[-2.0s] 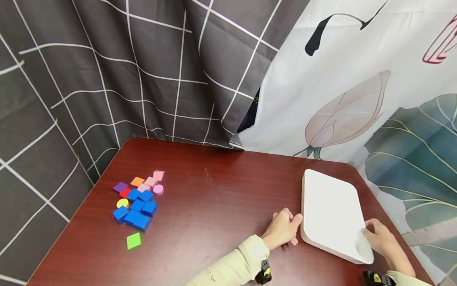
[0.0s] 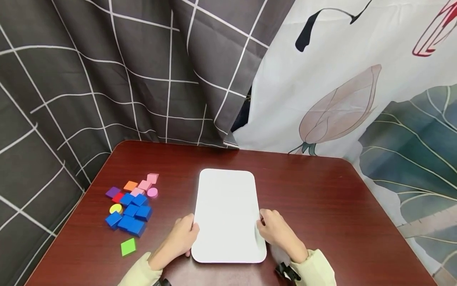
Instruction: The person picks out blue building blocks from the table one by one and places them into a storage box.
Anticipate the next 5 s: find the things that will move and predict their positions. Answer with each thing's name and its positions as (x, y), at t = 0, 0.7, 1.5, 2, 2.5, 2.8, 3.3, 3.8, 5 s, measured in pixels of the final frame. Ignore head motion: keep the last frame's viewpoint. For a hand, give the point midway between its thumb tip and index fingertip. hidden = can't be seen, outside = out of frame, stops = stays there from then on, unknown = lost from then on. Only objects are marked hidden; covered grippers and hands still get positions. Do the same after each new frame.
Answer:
blue cube block: (136, 228) (136, 228) (136, 228) (139, 227) (146, 231) (163, 225) (202, 219) (221, 234) (222, 238)
left hand: (197, 229) (183, 231) (134, 233) (142, 228) (148, 234) (165, 228) (205, 221) (222, 240) (226, 234)

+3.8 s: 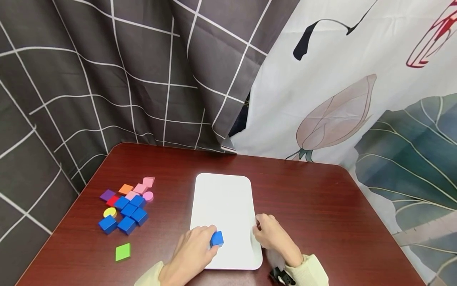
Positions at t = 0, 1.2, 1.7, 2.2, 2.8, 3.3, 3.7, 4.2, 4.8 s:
blue cube block: (126, 226) (126, 226) (126, 226) (127, 223) (131, 224) (146, 221) (166, 216) (196, 217) (210, 229)
left hand: (217, 246) (222, 239) (171, 219) (130, 223) (132, 225) (149, 222) (169, 217) (200, 218) (212, 231)

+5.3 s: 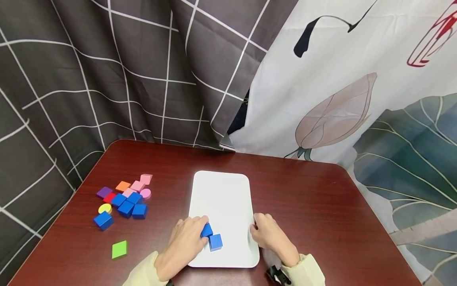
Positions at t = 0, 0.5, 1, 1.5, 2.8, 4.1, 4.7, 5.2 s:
blue cube block: (140, 211) (140, 211) (142, 211) (144, 210) (182, 211) (202, 218) stops
left hand: (208, 235) (206, 227) (155, 213) (148, 215) (189, 211) (206, 217) (169, 213) unknown

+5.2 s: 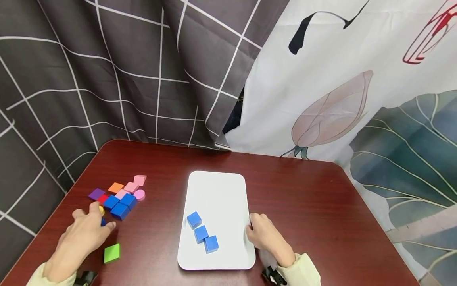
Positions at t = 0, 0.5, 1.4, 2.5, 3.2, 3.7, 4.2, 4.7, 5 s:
blue cube block: (103, 222) (98, 222) (117, 215) (182, 206) (210, 219) (211, 225) stops

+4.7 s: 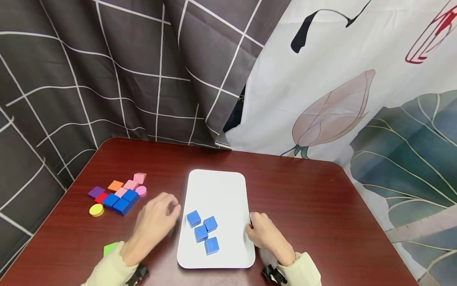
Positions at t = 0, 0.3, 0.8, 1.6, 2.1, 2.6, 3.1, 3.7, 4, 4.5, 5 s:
blue cube block: (131, 196) (132, 196) (134, 196) (138, 199) (164, 195) (192, 199) (204, 208) (203, 212) stops
left hand: (180, 208) (147, 199) (133, 199) (140, 199) (164, 198) (192, 201) (204, 208) (204, 210) (200, 207) (155, 203) (128, 209)

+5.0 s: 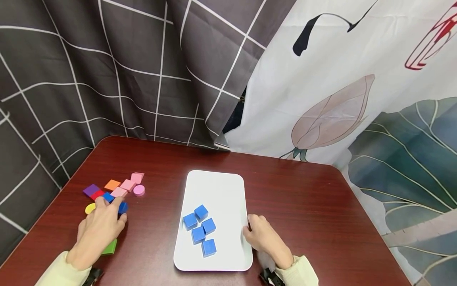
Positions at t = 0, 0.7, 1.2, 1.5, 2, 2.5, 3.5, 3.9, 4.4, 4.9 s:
blue cube block: (123, 208) (147, 204) (187, 196) (194, 200) (194, 204) stops
blue cube block: (108, 198) (108, 198) (108, 198) (108, 198) (108, 198) (108, 198) (108, 198) (110, 203) (112, 203) (135, 201)
left hand: (125, 209) (151, 204) (190, 196) (199, 200) (198, 203) (199, 206) (136, 201) (112, 202) (112, 204) (137, 203)

